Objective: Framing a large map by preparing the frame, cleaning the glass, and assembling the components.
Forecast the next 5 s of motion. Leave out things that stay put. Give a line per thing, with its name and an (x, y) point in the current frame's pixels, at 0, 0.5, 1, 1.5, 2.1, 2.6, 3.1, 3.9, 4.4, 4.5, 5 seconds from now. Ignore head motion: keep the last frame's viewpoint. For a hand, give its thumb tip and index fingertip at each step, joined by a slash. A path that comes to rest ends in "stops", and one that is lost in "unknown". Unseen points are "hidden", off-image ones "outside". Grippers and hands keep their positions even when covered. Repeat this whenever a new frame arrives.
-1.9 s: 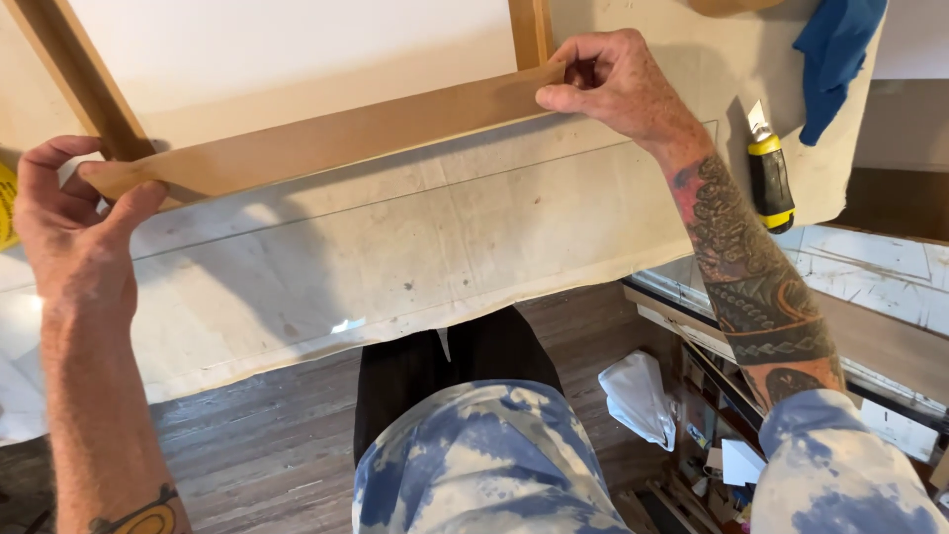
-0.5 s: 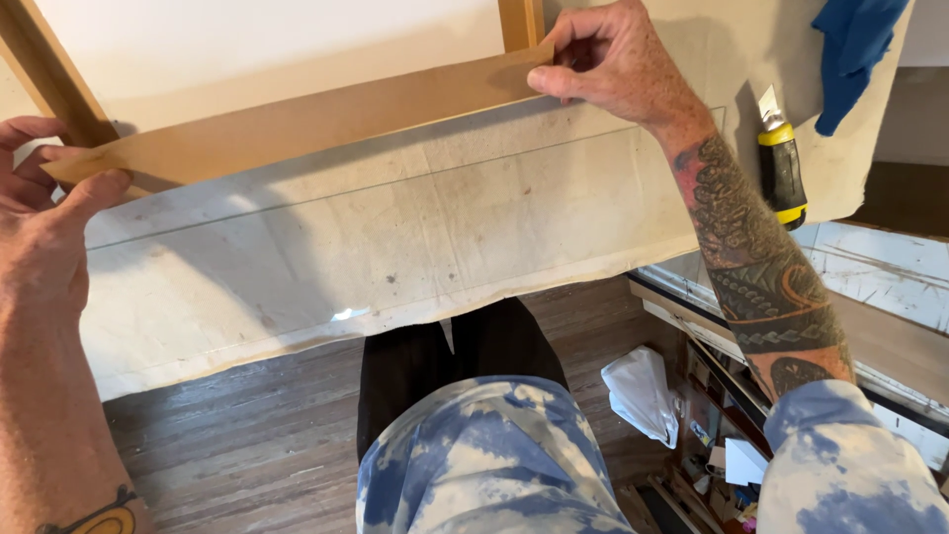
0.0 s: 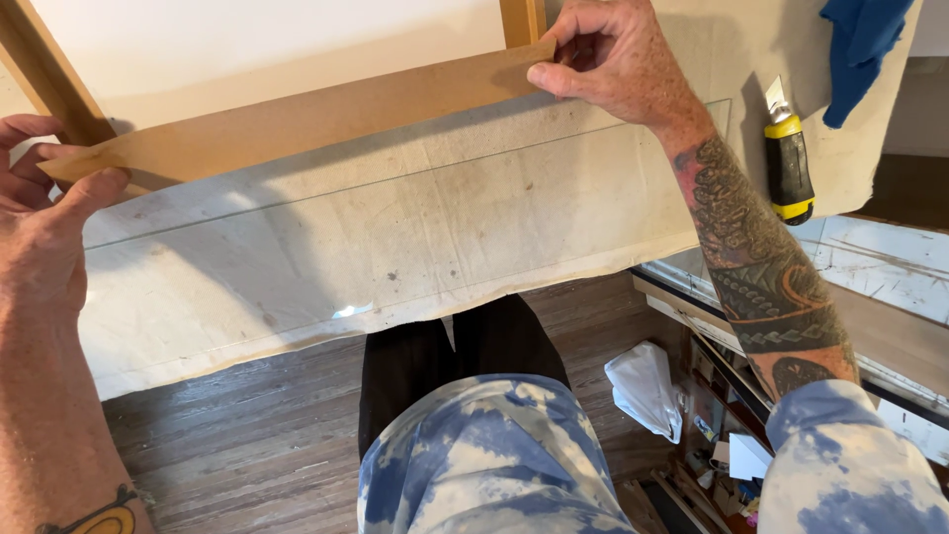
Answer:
strip of brown paper tape: (308, 120) (308, 119) (308, 121) (304, 117) (307, 118) (309, 116) (335, 108) (365, 91) (365, 93) (363, 93) (341, 97)
left hand: (118, 175)/(52, 129) (118, 177)/(54, 129) (118, 177)/(53, 129) (110, 180)/(48, 128) (117, 178)/(53, 133) (124, 179)/(58, 127) (135, 173)/(51, 124) (90, 173)/(6, 127) (86, 175)/(5, 126) (92, 175)/(12, 123) (65, 195)/outside
right hand: (530, 73)/(545, 67) (529, 78)/(543, 66) (528, 79)/(541, 65) (572, 40)/(586, 7) (540, 79)/(576, 44) (541, 78)/(577, 48) (555, 74)/(594, 45) (622, 61)/(652, 33) (628, 65)/(659, 42) (623, 64)/(653, 43) (618, 70)/(644, 43)

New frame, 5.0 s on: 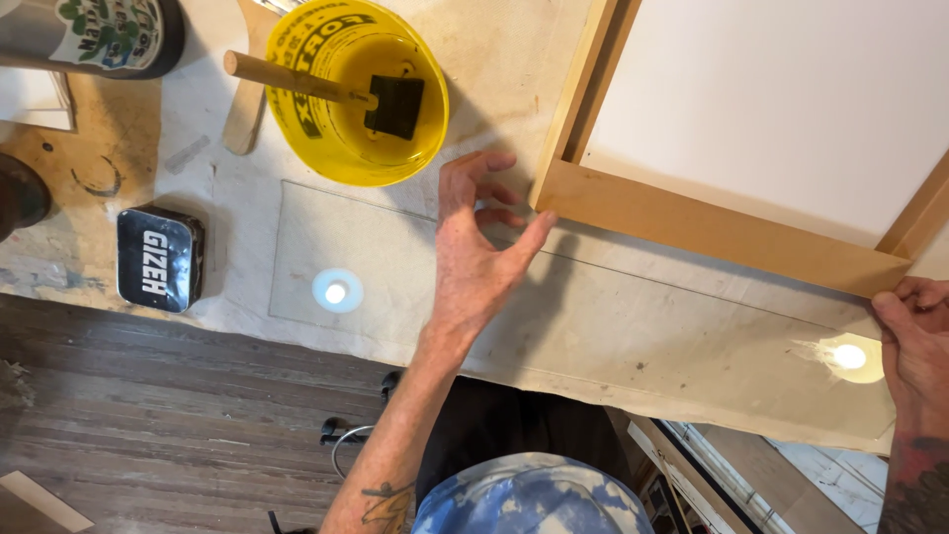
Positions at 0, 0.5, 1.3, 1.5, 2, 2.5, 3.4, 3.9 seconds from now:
strip of brown paper tape: (722, 230) (722, 234) (718, 232) (721, 231) (699, 231) (719, 235) (734, 238) (729, 240)
left hand: (550, 216)/(509, 163) (540, 202)/(504, 166) (542, 203)/(508, 166) (547, 202)/(509, 165) (532, 201)/(507, 171) (537, 205)/(522, 179) (624, 266)/(654, 235) (567, 263)/(581, 220)
right hand: (878, 302)/(925, 302) (875, 300)/(923, 303) (879, 300)/(926, 301) (879, 297)/(926, 299) (888, 308)/(933, 313) (882, 293)/(930, 305) (687, 303)/(701, 275) (611, 288)/(617, 248)

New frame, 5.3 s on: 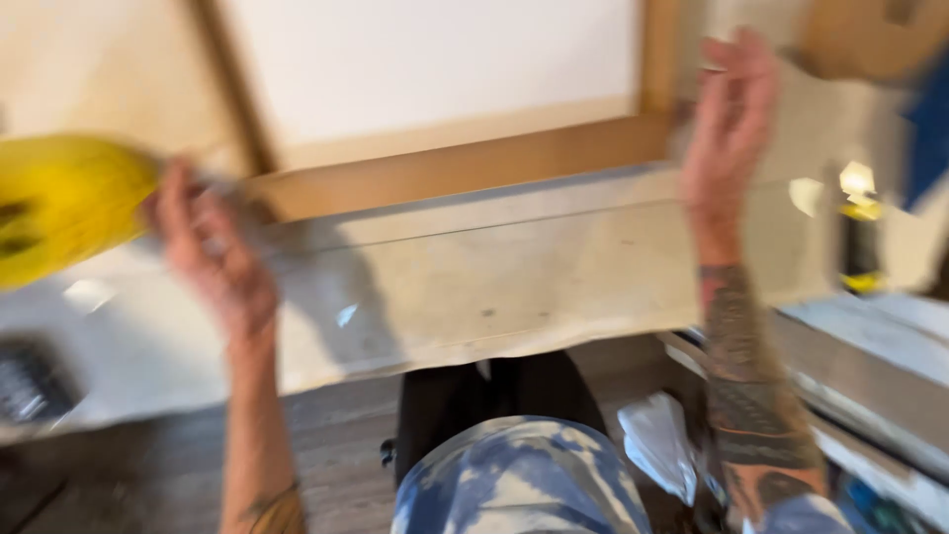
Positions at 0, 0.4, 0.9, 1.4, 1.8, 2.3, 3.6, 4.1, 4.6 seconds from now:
strip of brown paper tape: (467, 168) (473, 155) (471, 153) (467, 154) (466, 151) (473, 147) (465, 158) (473, 153) (464, 147)
left hand: (205, 203)/(183, 162) (179, 66)/(169, 38) (153, 62)/(162, 35) (149, 79)/(150, 46) (160, 92)/(179, 67) (165, 123)/(147, 83) (279, 259)/(265, 204) (175, 79)/(182, 72) (138, 75)/(151, 47)
right hand: (723, 79)/(725, 48) outside outside outside (726, 5)/outside (737, 15)/outside (686, 195)/(755, 141) outside outside

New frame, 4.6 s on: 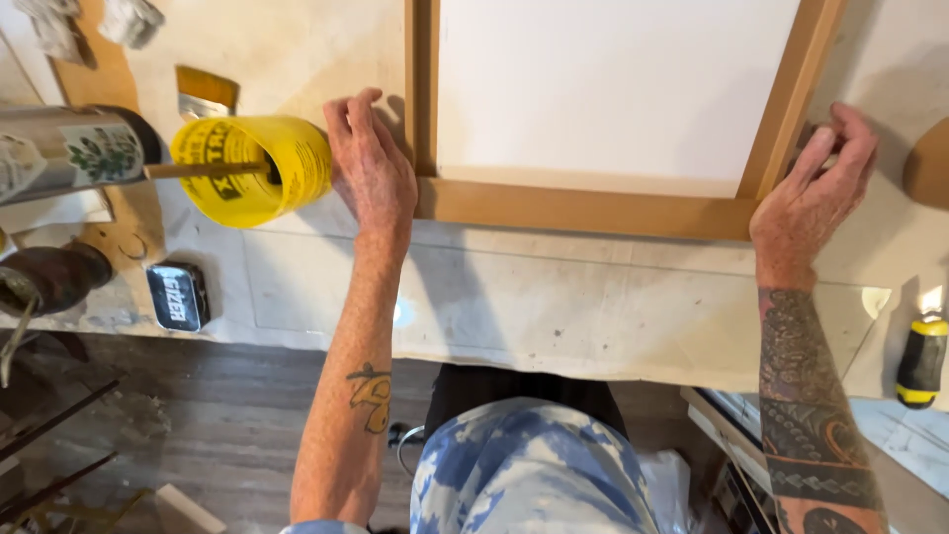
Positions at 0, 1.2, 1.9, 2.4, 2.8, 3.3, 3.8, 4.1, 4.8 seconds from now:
yellow and black utility knife: (922, 356) (922, 356) (922, 356) (938, 349) (754, 388) (485, 325) (427, 275) (409, 264) (405, 254)
left hand: (364, 114)/(379, 96) outside/(866, 430) outside (442, 291)/(443, 289) (402, 212)/(405, 198) (410, 189)/(411, 188) (413, 184)/(414, 184) (415, 180)/(416, 179) (422, 183)/(419, 178)
right hand: (831, 135)/(831, 111) outside outside/(806, 498) (918, 372)/outside (783, 411)/(785, 370) (446, 322)/(517, 290) (399, 266)/(452, 240) (386, 258)/(407, 238) (384, 249)/(397, 230)

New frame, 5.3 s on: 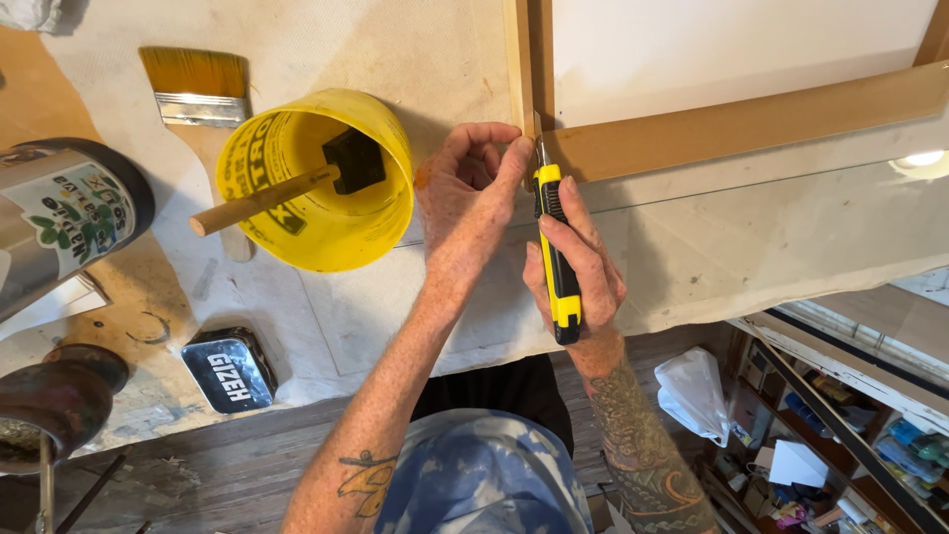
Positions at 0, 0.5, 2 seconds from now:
yellow and black utility knife: (556, 245) (554, 244) outside
left hand: (527, 141)/(516, 135) (525, 138)/(515, 135) (731, 123)/(768, 89)
right hand: (531, 246)/(543, 219) (532, 245)/(541, 220) (917, 320)/outside

